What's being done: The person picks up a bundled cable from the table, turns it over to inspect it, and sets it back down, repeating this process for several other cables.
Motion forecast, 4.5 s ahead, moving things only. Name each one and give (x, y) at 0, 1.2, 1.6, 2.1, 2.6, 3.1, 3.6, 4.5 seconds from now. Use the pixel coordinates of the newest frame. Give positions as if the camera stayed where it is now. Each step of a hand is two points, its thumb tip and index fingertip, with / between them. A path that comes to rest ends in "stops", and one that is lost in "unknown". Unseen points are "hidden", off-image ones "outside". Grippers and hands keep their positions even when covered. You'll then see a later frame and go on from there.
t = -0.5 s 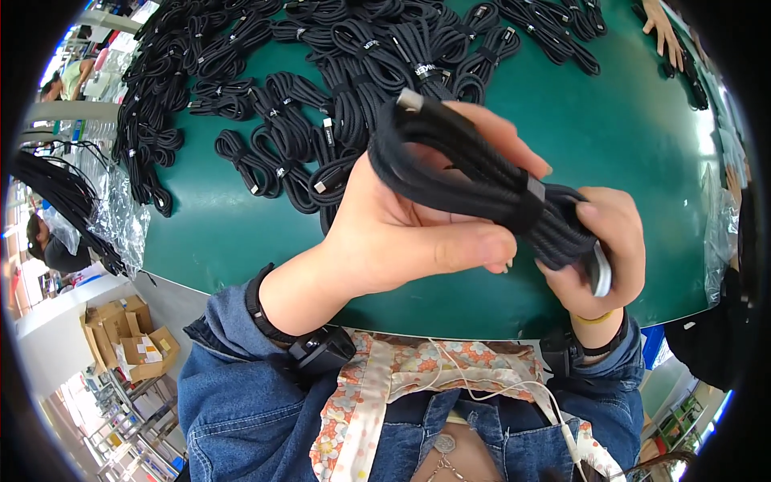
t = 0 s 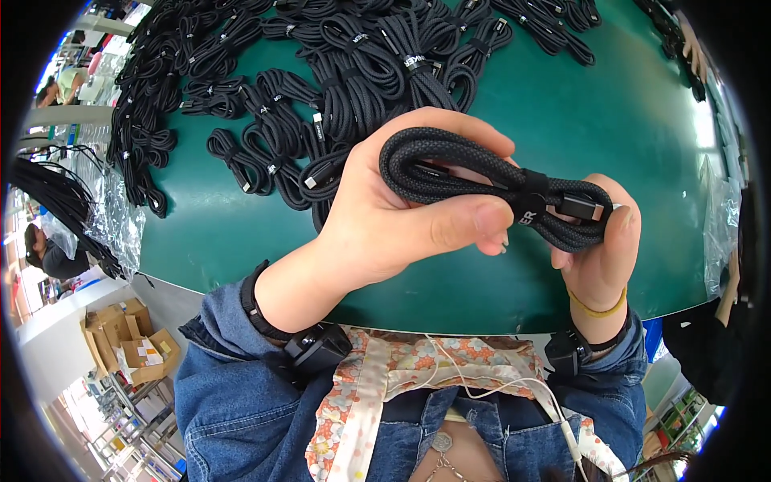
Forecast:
bundled black braided cable: (496, 189) (653, 43) stops
bundled black braided cable: (417, 65) (505, 125) (507, 157) (481, 181) (486, 172) (479, 174) (618, 58) (672, 39)
bundled black braided cable: hidden hidden hidden hidden (467, 97) (467, 97) (467, 97) (507, 163)
small white and grey tool: (616, 210) (591, 171) (610, 228) (609, 245) (616, 230) (612, 223) (609, 180) hidden
left hand: (495, 219)/(500, 141) (440, 157)/(423, 81) (486, 193)/(461, 62) (508, 262)/(473, 52) (471, 160)/(446, 110) (477, 152)/(449, 132) (369, 108)/(368, 76) (478, 191)/(465, 74)
right hand: (632, 221)/(566, 217) (544, 160)/(546, 145) (588, 224)/(560, 172) (578, 255)/(558, 180) (609, 240)/(560, 167) (593, 226)/(547, 170) (652, 131)/(630, 106) (571, 223)/(543, 201)

